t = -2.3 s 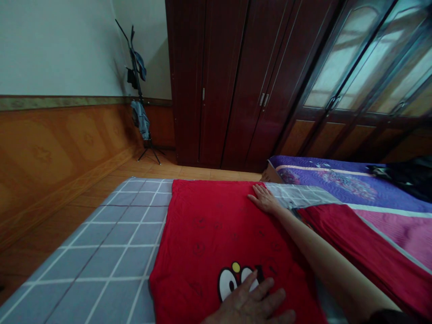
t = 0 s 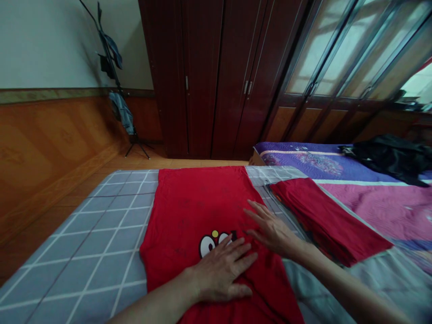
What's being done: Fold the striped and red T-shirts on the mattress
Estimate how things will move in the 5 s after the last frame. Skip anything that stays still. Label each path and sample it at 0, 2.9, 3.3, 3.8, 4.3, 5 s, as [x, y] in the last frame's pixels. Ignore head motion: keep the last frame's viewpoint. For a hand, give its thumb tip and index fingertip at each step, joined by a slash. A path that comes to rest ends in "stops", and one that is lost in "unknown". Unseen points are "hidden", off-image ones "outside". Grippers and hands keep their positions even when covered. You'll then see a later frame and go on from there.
red T-shirt with cartoon print: [209, 234] [210, 224] [211, 229] stops
left hand: [256, 299]/[257, 255] [174, 198]/[170, 198] [171, 209]/[170, 198] [160, 201]/[156, 201] [159, 201]/[151, 204] [151, 246]/[143, 234]
right hand: [251, 228]/[243, 211] [244, 182]/[242, 185] [243, 191]/[238, 186] [242, 190]/[239, 186] [245, 186]/[246, 181] [257, 189]/[257, 187]

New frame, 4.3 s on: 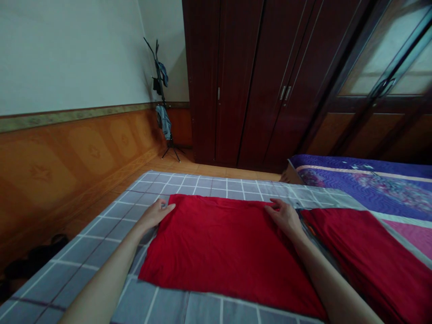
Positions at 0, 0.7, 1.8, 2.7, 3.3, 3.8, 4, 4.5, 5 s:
red T-shirt with cartoon print: [226, 247] [224, 245] [221, 247] stops
left hand: [175, 204]/[169, 205] [160, 246]/[157, 233] [202, 222]/[199, 205] [204, 221]/[199, 205] [203, 220]/[204, 208] [203, 221]/[206, 211] unknown
right hand: [266, 206]/[269, 200] [281, 212]/[282, 209] [262, 217]/[266, 224] [253, 232]/[258, 215] [213, 227]/[219, 212] [217, 201]/[218, 204] [211, 205]/[214, 200] [213, 201]/[217, 198] [208, 201]/[211, 200]

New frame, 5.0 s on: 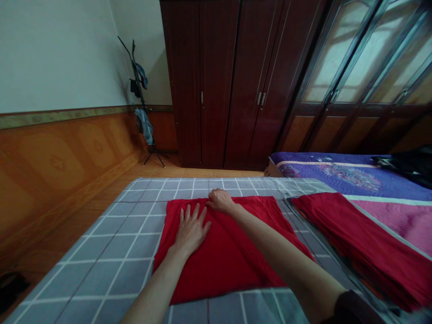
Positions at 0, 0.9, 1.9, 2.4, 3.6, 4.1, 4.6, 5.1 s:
right hand: [209, 202]/[211, 201] [231, 199]/[228, 199] [231, 234]/[239, 213] [230, 277]/[226, 242] [253, 255]/[246, 234] [257, 254]/[258, 230] stops

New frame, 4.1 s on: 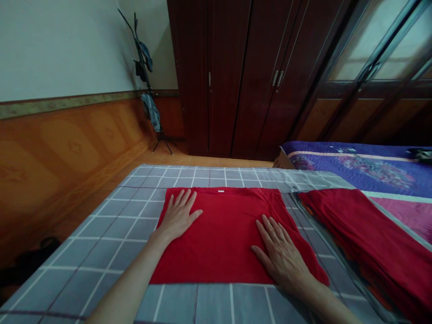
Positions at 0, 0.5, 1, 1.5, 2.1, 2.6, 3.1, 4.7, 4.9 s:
red T-shirt with cartoon print: [226, 232] [226, 232] [226, 232] [226, 232] [226, 232] [226, 232] [226, 232] hidden [208, 233]
left hand: [198, 210]/[192, 193] [215, 220]/[211, 202] [198, 207]/[192, 193] [211, 213]/[207, 197] [253, 209]/[249, 193] [187, 228]/[188, 206] [217, 279]/[221, 241] [146, 209]/[149, 206] [150, 208]/[155, 206]
right hand: [252, 247]/[256, 222] [252, 246]/[256, 222] [252, 246]/[256, 222] [252, 247]/[256, 222] [253, 247]/[257, 223] [254, 246]/[257, 222] [251, 260]/[250, 229] unknown

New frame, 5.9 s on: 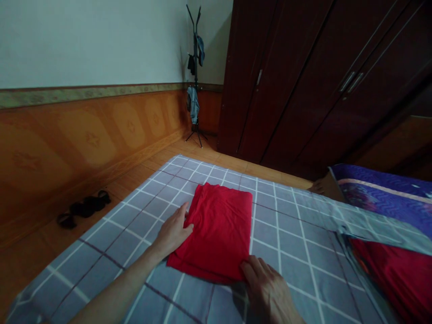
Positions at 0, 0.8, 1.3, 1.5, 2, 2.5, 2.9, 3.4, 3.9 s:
red T-shirt with cartoon print: [217, 230] [241, 253] [272, 246] [272, 245] [276, 247] [280, 249] [284, 249] [276, 246] [277, 248]
left hand: [192, 225]/[192, 204] [240, 209]/[234, 203] [267, 197]/[266, 191] [248, 211]/[243, 215] [244, 264]/[238, 265] [239, 263]/[235, 271] [256, 221]/[250, 224] [251, 197]/[247, 184] [250, 196]/[242, 187]
right hand: [254, 277]/[242, 276] [281, 264]/[274, 251] [334, 300]/[326, 278] [288, 304]/[278, 287] [256, 278]/[252, 285] [253, 281]/[246, 266] [273, 269]/[261, 257] [261, 284]/[249, 279] [264, 274]/[253, 268]

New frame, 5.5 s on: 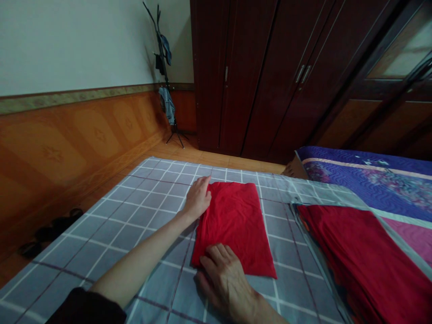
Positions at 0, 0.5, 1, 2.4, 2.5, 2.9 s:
left hand: [212, 194]/[216, 178] [229, 228]/[229, 205] [227, 256]/[229, 216] [247, 265]/[252, 231] [248, 264]/[253, 230] [248, 263]/[253, 223]
right hand: [203, 271]/[202, 271] [232, 244]/[230, 246] [255, 263]/[259, 235] [218, 195]/[219, 184] [215, 196]/[215, 185] [202, 191]/[205, 180]

